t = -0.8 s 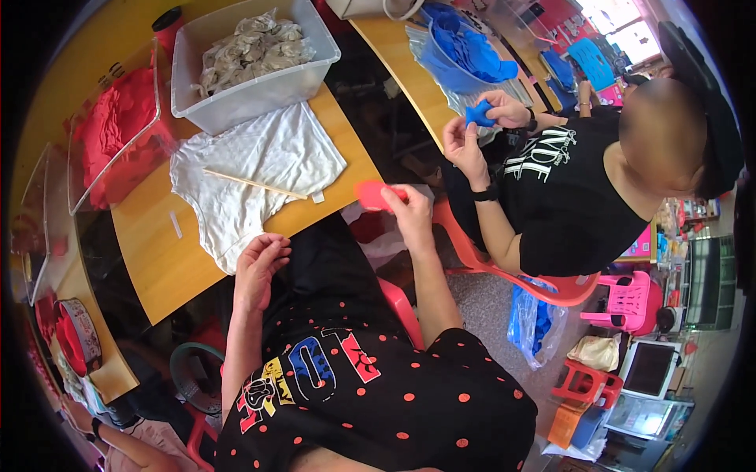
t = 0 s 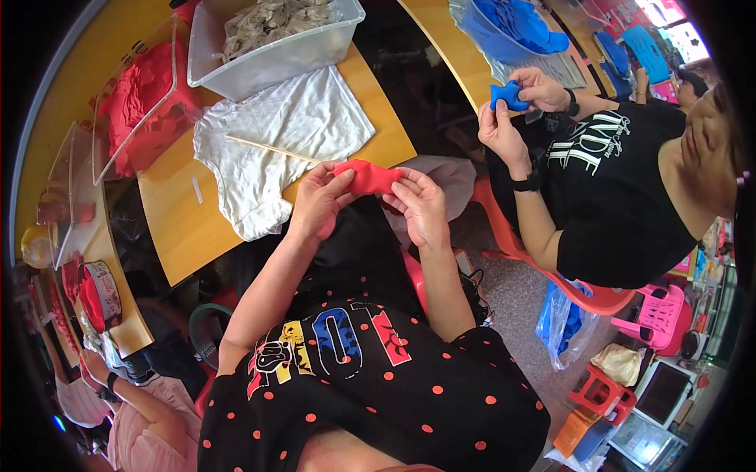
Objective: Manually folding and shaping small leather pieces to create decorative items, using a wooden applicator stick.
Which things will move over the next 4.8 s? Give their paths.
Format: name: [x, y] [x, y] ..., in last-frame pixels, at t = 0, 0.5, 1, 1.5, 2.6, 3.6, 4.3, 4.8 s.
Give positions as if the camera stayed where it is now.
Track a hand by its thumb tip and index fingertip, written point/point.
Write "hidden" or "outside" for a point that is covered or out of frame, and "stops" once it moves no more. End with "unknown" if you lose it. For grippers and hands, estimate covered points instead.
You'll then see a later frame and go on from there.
small red leather piece: [367, 178] [368, 172] [376, 177] [383, 172] [370, 188] [334, 210] [549, 1] [410, 83]
left hand: [350, 169]/[351, 166] [343, 163]/[349, 164] [358, 168]/[362, 167] [360, 162]/[365, 163] [357, 182]/[357, 170] [329, 188]/[333, 185] [342, 204]/[349, 207] [323, 189]/[327, 186]
right hand: [394, 184]/[395, 169] [419, 172]/[398, 171] [403, 177]/[415, 153] [409, 174]/[409, 155] [376, 196]/[383, 182] [336, 207]/[347, 194] outside/[550, 3] [426, 79]/[425, 72]

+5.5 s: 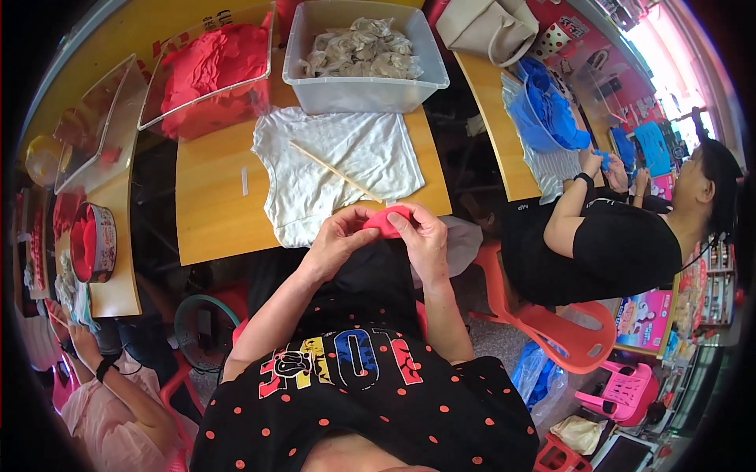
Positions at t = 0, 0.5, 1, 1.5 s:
small red leather piece: [385, 222] [381, 241] [385, 240] [391, 224]
left hand: [377, 228]/[379, 220] [375, 229]/[377, 234] [376, 234]/[377, 236] [376, 236]/[380, 239]
right hand: [391, 216]/[392, 212] [390, 220]/[388, 224] stops

